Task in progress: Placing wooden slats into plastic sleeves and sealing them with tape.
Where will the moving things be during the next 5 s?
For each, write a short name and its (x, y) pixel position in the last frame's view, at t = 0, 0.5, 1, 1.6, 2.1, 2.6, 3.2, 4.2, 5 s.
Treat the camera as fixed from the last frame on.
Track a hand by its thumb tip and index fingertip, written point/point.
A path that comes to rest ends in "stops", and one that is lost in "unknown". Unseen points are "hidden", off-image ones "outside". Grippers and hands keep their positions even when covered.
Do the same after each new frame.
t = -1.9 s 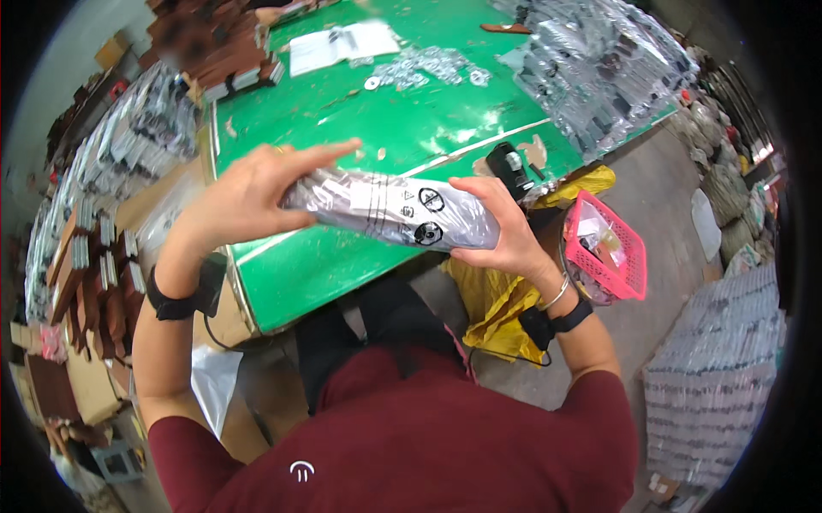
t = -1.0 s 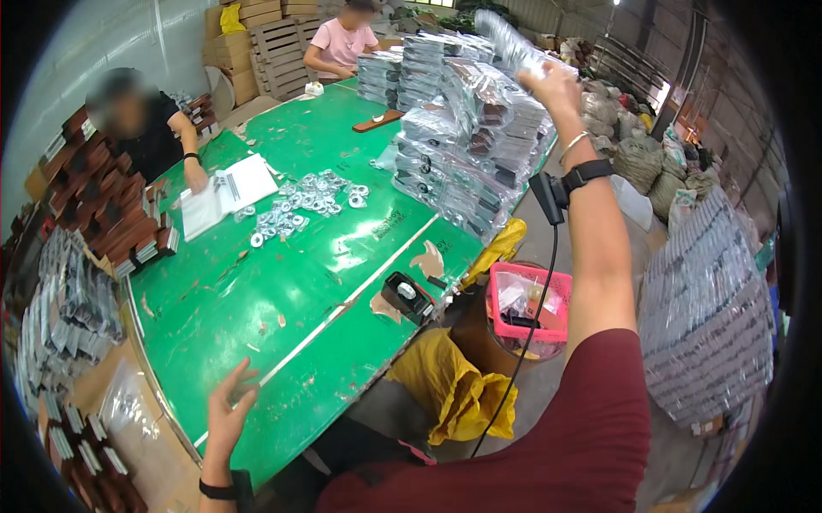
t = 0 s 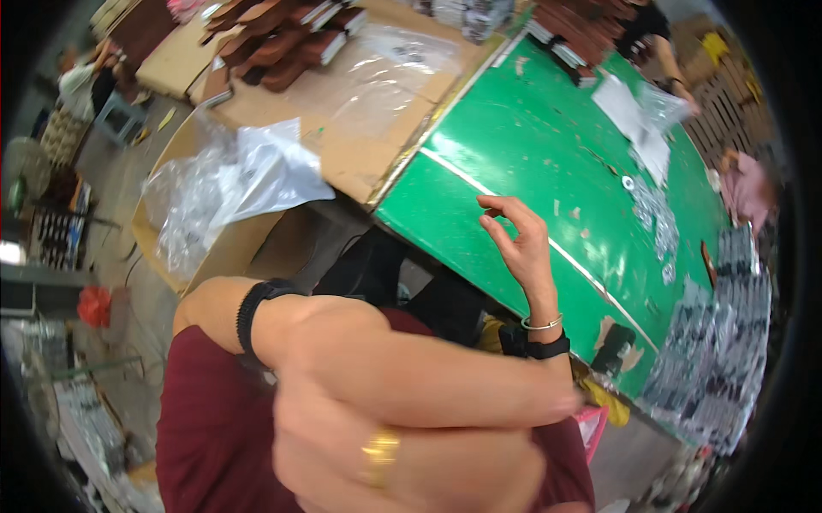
small frosted plastic sleeve: (272, 169) (282, 174) (268, 174) (290, 190) (302, 210) (297, 214) (338, 197) (429, 207) (437, 210)
left hand: (487, 466)/(506, 451) (261, 144)/(248, 119) (256, 134)/(255, 131) (260, 126)/(277, 105) (280, 166)/(301, 150) (266, 163)/(265, 167) (295, 144)/(292, 149) (437, 214)/(436, 209) (396, 157)/(398, 157)
right hand: (484, 221)/(485, 203) (368, 201)/(369, 180) (318, 166)/(326, 135) (312, 156)/(313, 146) (341, 190)/(339, 179) (357, 202)/(354, 189) (401, 177)/(403, 181) (446, 210)/(453, 219) (485, 194)/(482, 205)

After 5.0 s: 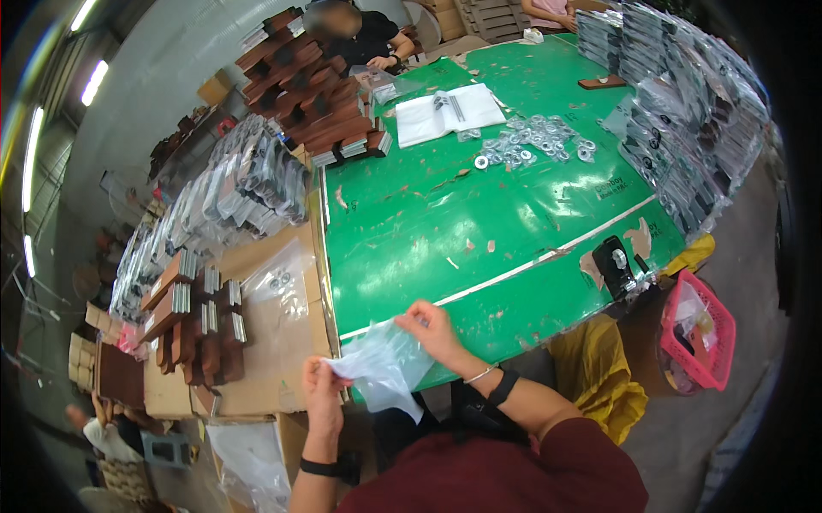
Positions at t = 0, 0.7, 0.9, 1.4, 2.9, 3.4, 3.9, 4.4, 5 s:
small frosted plastic sleeve: (383, 364) (427, 320) (421, 327) (421, 320) (405, 304) stops
brown wooden slats with white label: (167, 280) (167, 280) (167, 280) (167, 280) (167, 280) (163, 321) (224, 306) (373, 242) (407, 294)
left hand: (325, 365)/(327, 362) (273, 481)/(264, 471) (295, 489)/(291, 482) (297, 448)/(291, 444) (221, 320)/(235, 312) (181, 293)/(195, 290) (318, 346)/(298, 337) (424, 370)/(412, 332) (419, 346)/(413, 344)
right hand: (396, 321)/(407, 325) (467, 274)/(478, 267) (459, 283)/(462, 263) (412, 270)/(427, 275) (451, 261)/(439, 242) (427, 302)/(418, 290) (291, 342)/(283, 270) (425, 298)/(426, 242) (457, 320)/(451, 271)

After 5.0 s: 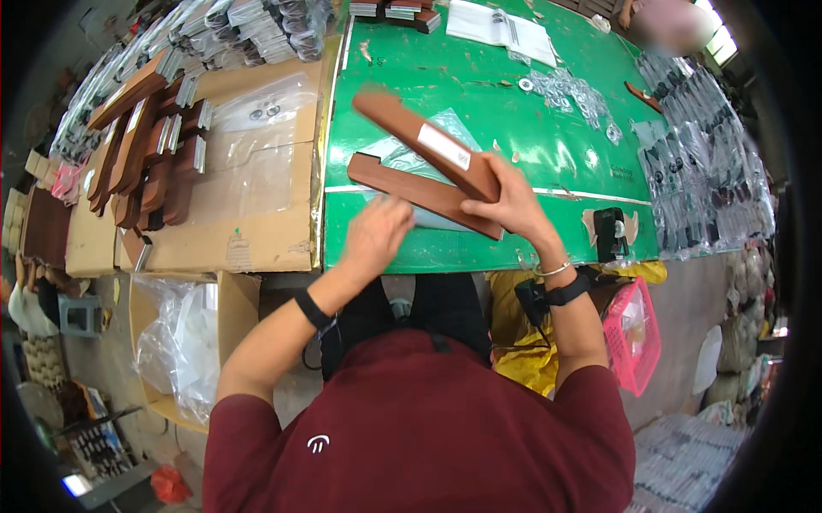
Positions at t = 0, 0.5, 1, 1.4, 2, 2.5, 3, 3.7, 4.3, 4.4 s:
small frosted plastic sleeve: (421, 173) (437, 155) (442, 161) (453, 160) (364, 195) (364, 195) (364, 195) (364, 195) (364, 195) (412, 195)
brown wooden slats with white label: (428, 164) (414, 179) (490, 151) (497, 156) (414, 182) (453, 160) (463, 162) (463, 162) (462, 164) (445, 164)
large clear plastic bag with warning symbols: (257, 141) (257, 141) (257, 141) (257, 141) (257, 141) (262, 144) (278, 197) (284, 209) (274, 200) (274, 200)
left hand: (412, 225)/(407, 222) (328, 128)/(326, 120) (426, 139)/(422, 110) (423, 154)/(421, 149) (355, 237)/(359, 233) (259, 203)/(252, 194) (327, 220)/(328, 235) (310, 242)/(314, 236) (222, 220)/(222, 208) (225, 220)/(225, 208)
right hand: (465, 213)/(475, 163) (453, 229)/(468, 177) (490, 199)/(515, 161) (499, 188)/(524, 151) (458, 226)/(460, 172) (455, 188)/(457, 139) (333, 241)/(339, 246) (382, 224)/(381, 219) (483, 193)/(499, 161) (479, 201)/(496, 163)

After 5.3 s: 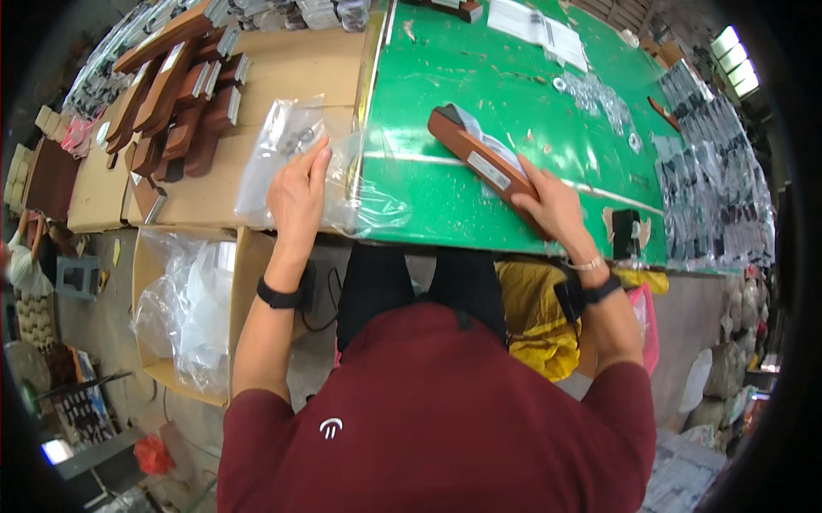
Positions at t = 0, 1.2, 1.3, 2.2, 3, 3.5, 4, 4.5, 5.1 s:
brown wooden slats with white label: (492, 169) (442, 177) (443, 179) (420, 172) (445, 172) (342, 171) (311, 170) (326, 157) (436, 103)
large clear plastic bag with warning symbols: (321, 173) (449, 127) (450, 127) (429, 143) (455, 151) (393, 154) (358, 138) (370, 117) (473, 45)
left hand: (326, 163)/(324, 152) (457, 238)/(477, 223) (444, 229)/(463, 212) (395, 106)/(391, 86) (465, 171)/(450, 143) (323, 148)/(334, 140) (279, 144)/(290, 132) (295, 139)/(315, 123) (365, 208)/(413, 200)
right hand: (517, 214)/(522, 168) (449, 212)/(433, 198) (441, 205)/(429, 192) (423, 218)/(422, 186) (448, 213)/(453, 181) (577, 170)/(551, 149) (491, 205)/(459, 195) (435, 146)/(430, 127) outside

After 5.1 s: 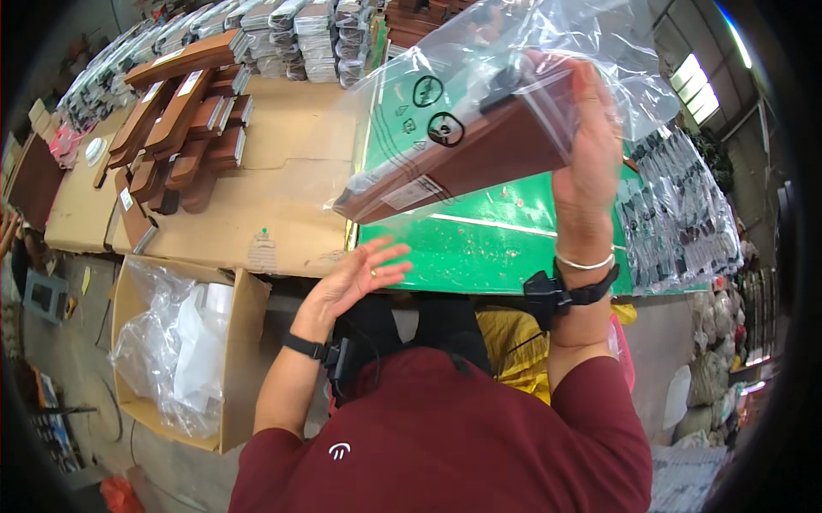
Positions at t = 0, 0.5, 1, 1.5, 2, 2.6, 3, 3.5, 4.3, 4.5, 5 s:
brown wooden slats with white label: (462, 154) (430, 204) (441, 237) (431, 238) (438, 230) (449, 231) stops
large clear plastic bag with warning symbols: (488, 109) (462, 155) (465, 200) (450, 226) (462, 215) (472, 210) (472, 210) (484, 217) (494, 202) (474, 209) (464, 215)
small packet of metal hardware: hidden hidden hidden hidden hidden (562, 167) (562, 182) (524, 200) hidden hidden hidden
left hand: (367, 247)/(404, 243) (308, 177)/(327, 178) (317, 186)/(324, 194) (348, 178)/(351, 191) (468, 230)/(470, 202) (468, 249)/(466, 207) (469, 230)/(463, 188) (523, 189)/(547, 183) (487, 197)/(496, 189) (477, 230)/(486, 221) (470, 216)/(476, 211)
right hand: (582, 72)/(558, 54) (555, 156)/(537, 150) (534, 195)/(518, 187) (513, 226)/(502, 220) (542, 230)/(532, 224) (547, 172)/(555, 169) (561, 174)/(558, 180) (534, 202)/(528, 206) (556, 204)/(541, 203) (531, 235)/(545, 220) (520, 231)/(509, 239)

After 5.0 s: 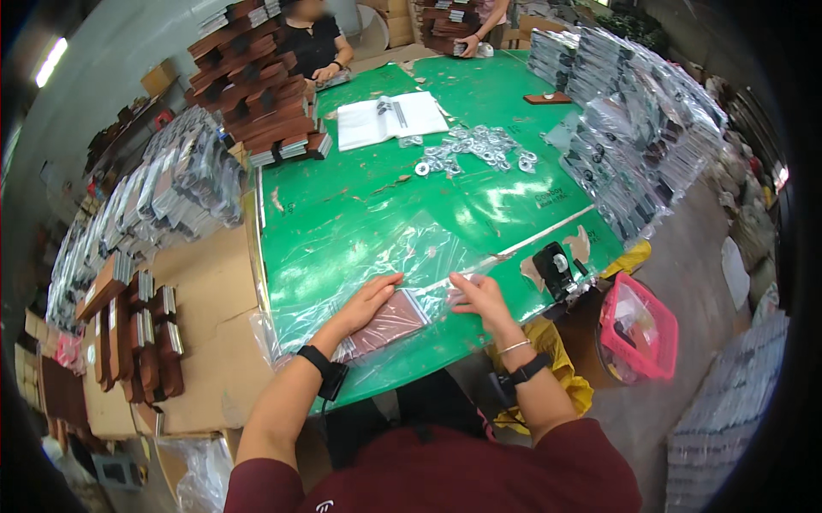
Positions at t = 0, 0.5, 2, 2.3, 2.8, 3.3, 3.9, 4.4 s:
brown wooden slats with white label: (360, 333) (360, 333) (342, 351) stops
large clear plastic bag with warning symbols: (379, 298) (374, 301) (335, 330) (340, 330) (336, 327) (337, 329) (344, 346) (347, 345)
left hand: (392, 289)/(402, 274) (398, 285)/(404, 269) (381, 341)/(390, 321) (384, 350)/(392, 328) (385, 346)/(389, 329) (381, 332)/(379, 329) (367, 330)/(365, 327) (369, 339)/(363, 313)
right hand: (452, 275)/(451, 282) (457, 260)/(453, 260) (419, 273)/(402, 245) (373, 252)/(371, 253) (367, 236)/(388, 238) (362, 258)/(374, 260) (416, 323)/(414, 318) (418, 329)/(417, 328)

